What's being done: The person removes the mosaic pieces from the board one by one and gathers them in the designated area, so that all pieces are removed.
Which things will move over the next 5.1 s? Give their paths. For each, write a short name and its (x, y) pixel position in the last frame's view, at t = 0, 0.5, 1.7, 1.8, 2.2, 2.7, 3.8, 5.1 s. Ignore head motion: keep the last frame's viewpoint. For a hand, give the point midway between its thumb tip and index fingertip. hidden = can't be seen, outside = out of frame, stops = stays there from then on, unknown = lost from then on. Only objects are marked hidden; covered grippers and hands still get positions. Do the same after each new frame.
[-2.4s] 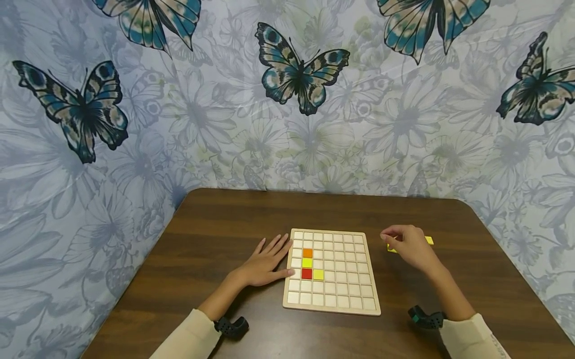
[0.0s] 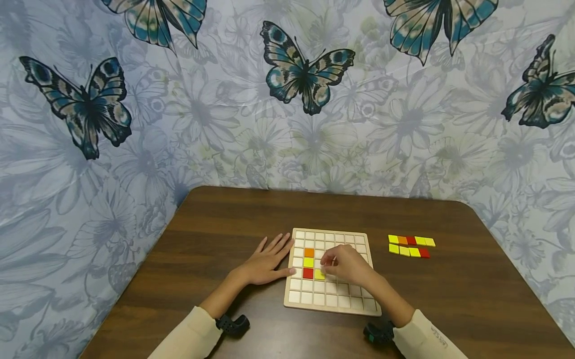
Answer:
yellow square tile: (320, 274) (320, 274) (320, 274) (320, 274) (320, 275) (320, 276) (337, 259) (371, 245)
right hand: (314, 268) (314, 274) (314, 273) (314, 273) (315, 271) (314, 273) (330, 255) (365, 240)

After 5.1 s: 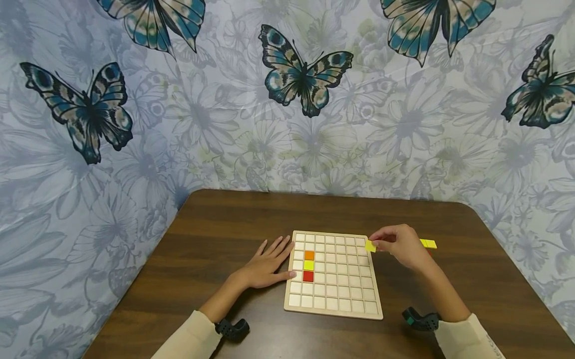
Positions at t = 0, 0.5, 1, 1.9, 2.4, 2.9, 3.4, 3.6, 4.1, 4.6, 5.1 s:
yellow square tile: (370, 246) (387, 242) (400, 241) (419, 244) (430, 245) (435, 248) (440, 251) (441, 252) (440, 255) (439, 255) (435, 255)
right hand: (365, 242) (381, 238) (394, 237) (412, 239) (422, 241) (428, 244) (433, 247) stops

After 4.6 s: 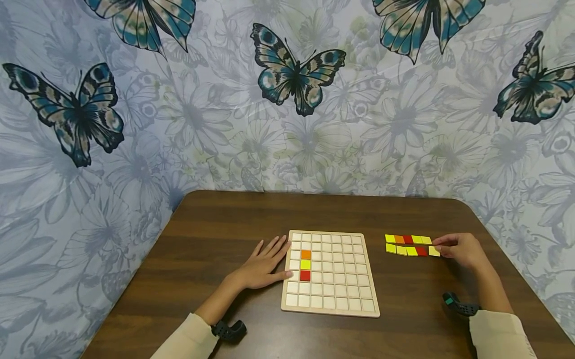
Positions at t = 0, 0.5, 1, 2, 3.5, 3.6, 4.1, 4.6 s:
right hand: (428, 247) (428, 246) (422, 236) (375, 236) (310, 256) (308, 257) (300, 254) (298, 257)

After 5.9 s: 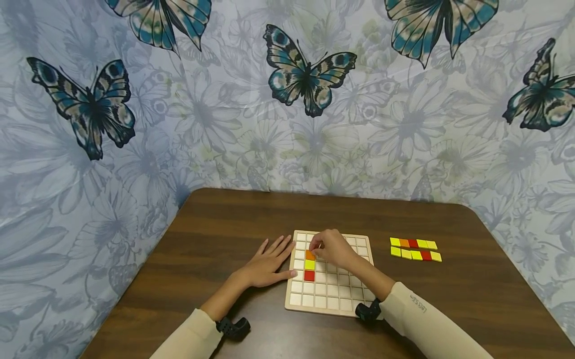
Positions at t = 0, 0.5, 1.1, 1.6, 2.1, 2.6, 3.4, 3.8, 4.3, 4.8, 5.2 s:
orange square tile: (310, 255) (315, 254) (329, 253) (339, 257) (353, 257) (365, 252) (385, 245) (392, 245) (396, 251) (397, 258) (399, 261)
right hand: (304, 252) (307, 250) (321, 250) (332, 254) (348, 255) (361, 249) (380, 240) (387, 242) (391, 247) (392, 254) (392, 258)

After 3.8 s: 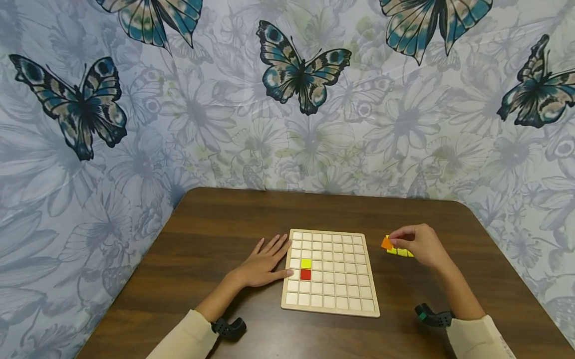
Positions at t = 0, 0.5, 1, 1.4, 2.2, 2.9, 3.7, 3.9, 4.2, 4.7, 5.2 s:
orange square tile: (387, 243) (391, 249) (393, 256) (394, 258) stops
right hand: (382, 241) (386, 245) (388, 252) (388, 256) (387, 257) (387, 259) (378, 244) (367, 245) (350, 251) (323, 262) (306, 262)

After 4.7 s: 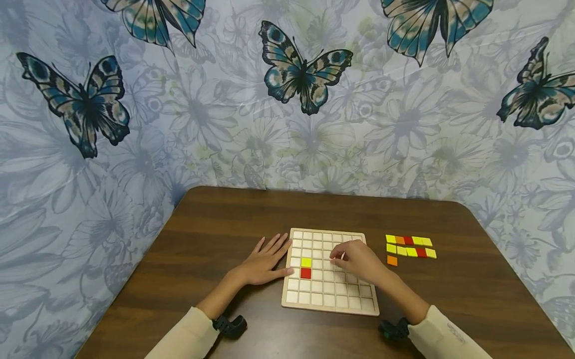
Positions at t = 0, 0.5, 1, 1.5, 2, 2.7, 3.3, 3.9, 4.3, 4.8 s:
yellow square tile: (306, 262) (306, 262) (306, 262) (306, 262) (306, 263) (309, 262) (325, 263) (342, 266) (350, 265) (364, 264)
right hand: (323, 261) (306, 260) (302, 261) (301, 262) (301, 260) (303, 258) (319, 260) (337, 263) (346, 262) (360, 260)

